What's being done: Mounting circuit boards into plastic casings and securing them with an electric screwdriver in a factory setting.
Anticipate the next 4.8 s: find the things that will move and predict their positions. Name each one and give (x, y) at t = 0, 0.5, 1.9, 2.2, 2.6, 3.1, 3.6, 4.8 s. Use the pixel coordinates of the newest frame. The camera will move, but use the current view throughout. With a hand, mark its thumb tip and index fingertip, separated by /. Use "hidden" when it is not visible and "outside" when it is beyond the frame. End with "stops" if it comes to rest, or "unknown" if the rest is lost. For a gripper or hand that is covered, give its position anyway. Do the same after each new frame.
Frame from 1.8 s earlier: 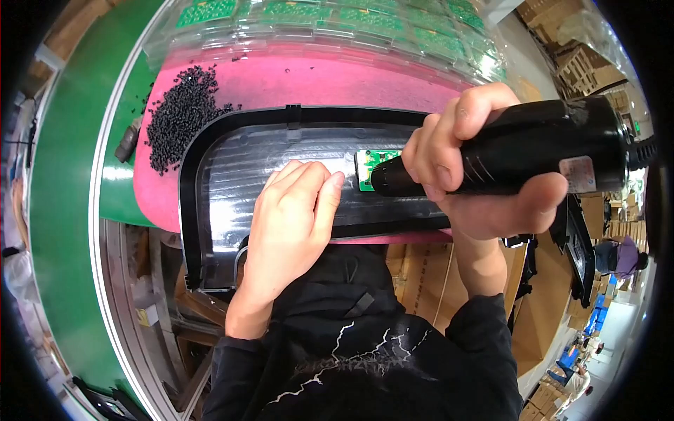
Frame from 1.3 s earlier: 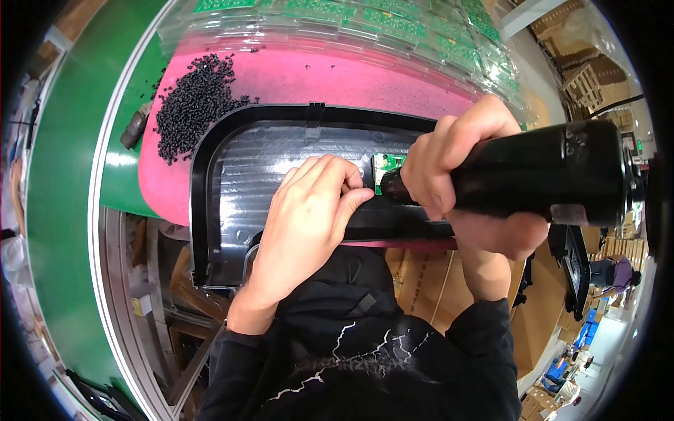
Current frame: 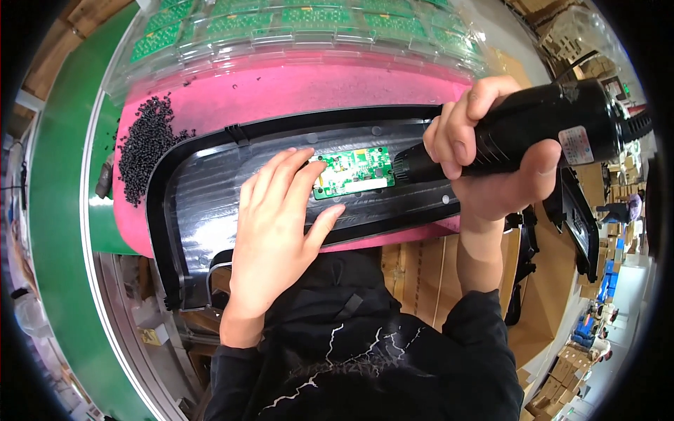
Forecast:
black electric screwdriver: (511, 132) (503, 122) (385, 71) stops
black plastic casing: (326, 179) (320, 195) (42, 276) hidden hidden hidden (66, 334) (66, 334)
black plastic casing: (577, 219) (577, 219) (577, 219) (581, 218) (563, 205) (567, 147) (353, 175) (337, 185)
left hand: (329, 209)/(319, 167) (173, 292)/(173, 281) (72, 319)/(67, 294) (71, 271)/(72, 245) (115, 207)/(120, 195) (154, 190)/(164, 186) (201, 233)/(185, 191) (264, 191)/(233, 82)
right hand: (575, 160)/(462, 101) (559, 163)/(442, 106) (521, 354)/(546, 357) (596, 205)/(608, 192) (564, 231)/(567, 225) (573, 210)/(577, 177) (354, 184)/(332, 168) (361, 122)/outside

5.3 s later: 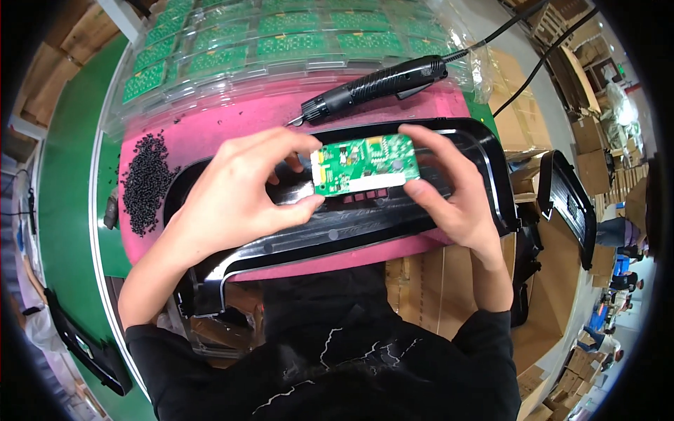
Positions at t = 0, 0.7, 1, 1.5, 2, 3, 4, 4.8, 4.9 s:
black electric screwdriver: (374, 88) (374, 88) (374, 88) (374, 88) (345, 62) (456, 128) (474, 143) (481, 109) (478, 108)
black plastic casing: (348, 205) (348, 205) (348, 205) (320, 196) (332, 202) stops
green circuit board: (364, 165) (351, 183) (351, 184) (341, 192) (341, 192) (341, 192) (341, 192) (356, 182) (357, 182)
left hand: (308, 200)/(317, 149) (306, 214)/(312, 172) (308, 216)/(313, 173) (148, 206)/(143, 180) (147, 191)/(147, 181) (310, 167)/(311, 162) (309, 189)/(307, 165) (315, 206)/(316, 195) (314, 208)/(317, 196)
right hand: (403, 188)/(406, 132) (390, 203)/(384, 159) (396, 201)/(387, 155) (471, 127)/(475, 88) (410, 30)/(436, 5) (573, 108)/(526, 68) (554, 145)/(496, 76) (470, 85)/(440, 72) (456, 82)/(432, 72)

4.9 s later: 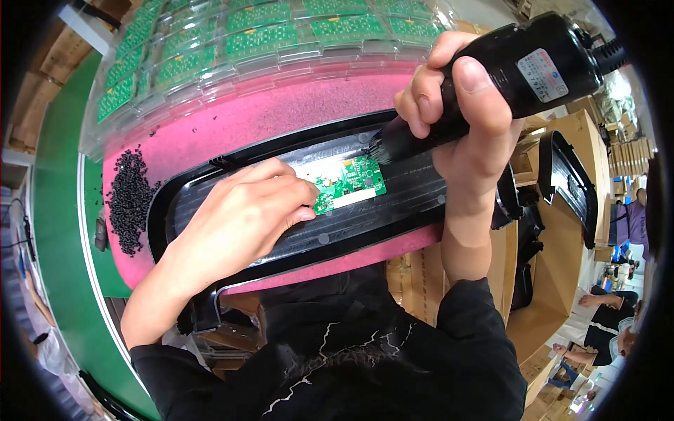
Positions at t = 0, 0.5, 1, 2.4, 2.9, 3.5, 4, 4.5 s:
black electric screwdriver: (484, 89) (469, 76) (445, 149) hidden hidden outside (435, 82) (402, 87)
green circuit board: (348, 182) (344, 183) (329, 198) stops
left hand: (303, 215)/(305, 202) (300, 211)/(299, 197) (319, 215)/(305, 196) (257, 189)/(243, 182) (258, 226)/(259, 205) (235, 195)/(232, 203) (273, 200)/(273, 194) (275, 203)/(273, 194)
right hand: (456, 59)/(424, 49) (403, 73)/(380, 52) (572, 127)/(515, 91) unknown

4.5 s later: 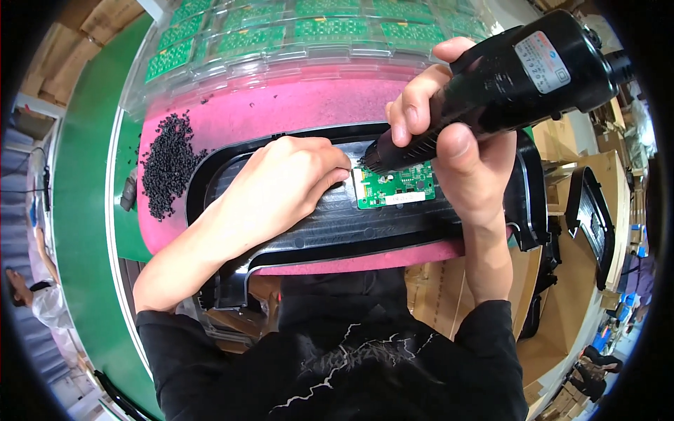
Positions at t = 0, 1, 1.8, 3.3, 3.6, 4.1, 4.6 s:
black electric screwdriver: (490, 93) (496, 121) (489, 144) (500, 190) (514, 193) (552, 170) (551, 169)
left hand: (344, 176)/(342, 168) (349, 174)/(348, 164) (351, 158)/(358, 149) (366, 198)/(362, 180) (364, 208)/(361, 188) (352, 193)/(359, 174) (351, 194)/(358, 175)
right hand: (457, 141)/(427, 38) (515, 194)/(468, 31) (472, 239)/(414, 72) (545, 291)/(573, 106) (562, 289)/(598, 133) (577, 197)/(541, 138) (561, 192)/(530, 129)

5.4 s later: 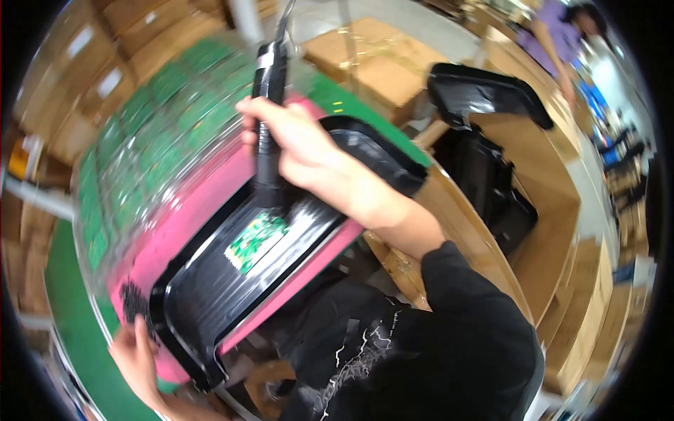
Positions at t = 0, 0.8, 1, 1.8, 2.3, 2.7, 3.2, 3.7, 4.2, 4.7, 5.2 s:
black plastic casing: (274, 237) (250, 200) (213, 250) (143, 373) (127, 419) stops
black plastic casing: (487, 95) (487, 95) (487, 93) (479, 94) (332, 221) (269, 260) (261, 248) (270, 255) stops
green circuit board: (256, 242) (224, 261) (186, 311) (132, 392) (118, 418) stops
green circuit board: hidden hidden hidden hidden (103, 241) (103, 241) (96, 236) (122, 267) (235, 239) (249, 242) (247, 246)
left hand: (138, 318)/(145, 339) (158, 296)/(154, 266) (130, 317)/(134, 284) (119, 406)/(113, 374) (187, 362)/(166, 349) (187, 337)/(168, 334) (185, 333)/(163, 324) (171, 312)/(129, 275) (226, 285)/(206, 247) (241, 283)/(221, 252) (238, 285)/(219, 253)
right hand: (239, 107)/(248, 112) (457, 53)/(481, 46) (501, 97)/(524, 109) (485, 107)/(480, 108) (315, 280)/(320, 276) (181, 291)/(165, 281) (106, 243)/(82, 222) (138, 283)/(97, 212) (272, 238)/(245, 195) (288, 235)/(259, 207) (286, 239)/(256, 209)

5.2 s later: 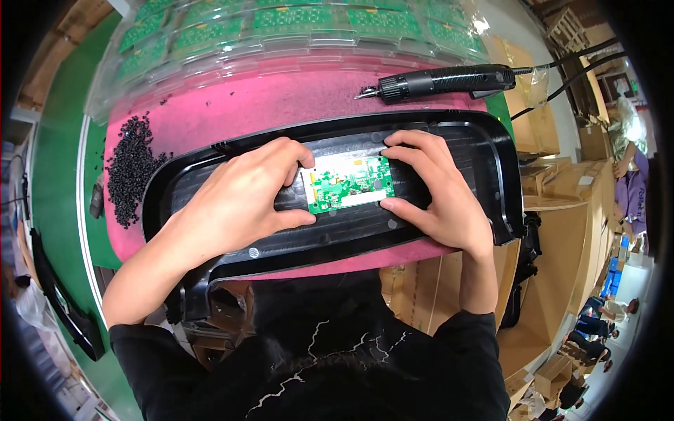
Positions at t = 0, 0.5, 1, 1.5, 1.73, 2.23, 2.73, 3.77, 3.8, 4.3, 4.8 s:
black electric screwdriver: (444, 82) (441, 81) (437, 15) (409, 56) (443, 103) (459, 189) (475, 241) (498, 129) (498, 127) (435, 271) (439, 267)
black plastic casing: (337, 195) (334, 192) (317, 195) (297, 209) stops
green circuit board: (349, 183) (345, 181) (335, 181) (322, 187) (322, 187) (322, 187) (322, 187) (337, 200) stops
left hand: (301, 218)/(306, 166) (299, 219)/(310, 155) (303, 195)/(299, 150) (295, 175)/(287, 155) (268, 168)/(279, 161) (301, 191)/(304, 183) (301, 192)/(295, 191) (299, 222)/(293, 204) (300, 223)/(292, 205) (313, 228)/(307, 206) (304, 207)/(301, 197)
right hand: (392, 204)/(391, 153) (494, 88)/(507, 59) (430, 5)/outside (452, 40)/outside (530, 73)/(454, 6) (611, 246)/(577, 122) (583, 334)/(596, 191) (520, 154)/(420, 58) (520, 152)/(423, 54) (571, 350)/(570, 250) (557, 363)/(558, 229)

